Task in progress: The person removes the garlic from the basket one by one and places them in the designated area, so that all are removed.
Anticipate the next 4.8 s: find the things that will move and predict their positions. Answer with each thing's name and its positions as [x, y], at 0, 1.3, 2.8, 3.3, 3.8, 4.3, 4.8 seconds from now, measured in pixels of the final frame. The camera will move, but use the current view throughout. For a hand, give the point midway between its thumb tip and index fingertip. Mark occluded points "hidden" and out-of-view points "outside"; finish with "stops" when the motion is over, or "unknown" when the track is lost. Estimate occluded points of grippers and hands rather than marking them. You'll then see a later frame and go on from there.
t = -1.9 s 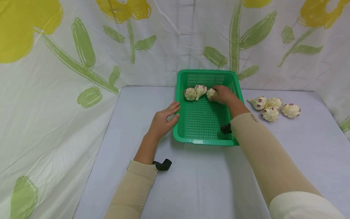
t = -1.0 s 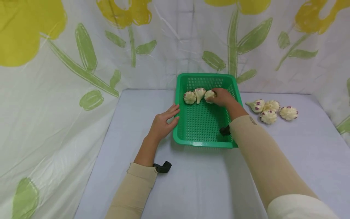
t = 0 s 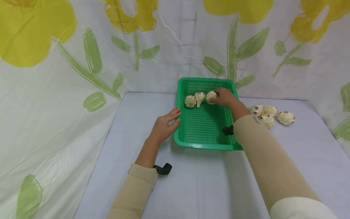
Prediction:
white garlic bulb with purple marks: [212, 97] [243, 82] [286, 120] [284, 126] stops
right hand: [209, 96] [239, 79] [286, 117] [284, 124] [280, 125] stops

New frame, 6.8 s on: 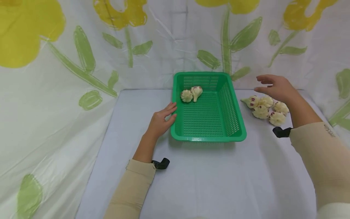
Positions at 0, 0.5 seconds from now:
right hand: [253, 82] [223, 72]

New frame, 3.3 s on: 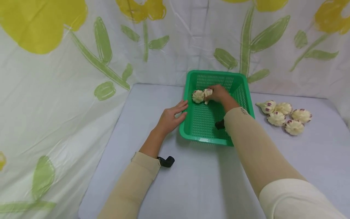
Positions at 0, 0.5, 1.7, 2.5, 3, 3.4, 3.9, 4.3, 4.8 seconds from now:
white garlic bulb with purple marks: [208, 94] [208, 94] [212, 92] [228, 81] [265, 84] [295, 98] [322, 119] [320, 130] [312, 134]
right hand: [204, 93] [205, 93] [209, 90] [222, 80] [258, 81] [287, 94] [313, 115] [314, 125] [308, 129]

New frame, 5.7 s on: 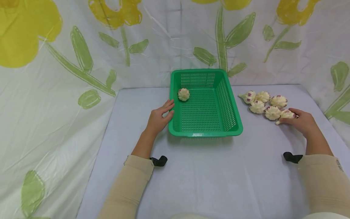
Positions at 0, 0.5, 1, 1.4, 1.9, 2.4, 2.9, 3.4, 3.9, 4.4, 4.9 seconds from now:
right hand: [285, 112] [287, 107] [269, 90] [234, 78] [201, 82] [182, 92] [179, 94] [180, 95] [182, 97] stops

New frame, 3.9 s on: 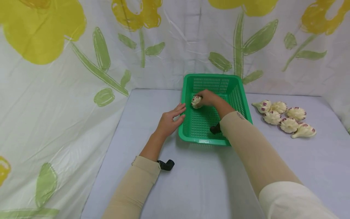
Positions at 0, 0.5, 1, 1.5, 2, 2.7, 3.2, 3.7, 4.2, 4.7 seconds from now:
white garlic bulb with purple marks: [196, 102] [197, 102] [197, 101] [197, 102] [198, 99] [209, 83] [237, 74] [277, 90] [283, 120] [278, 135]
right hand: [193, 101] [193, 101] [193, 102] [194, 102] [196, 99] [204, 84] [232, 75] [271, 90] [277, 119] [272, 132]

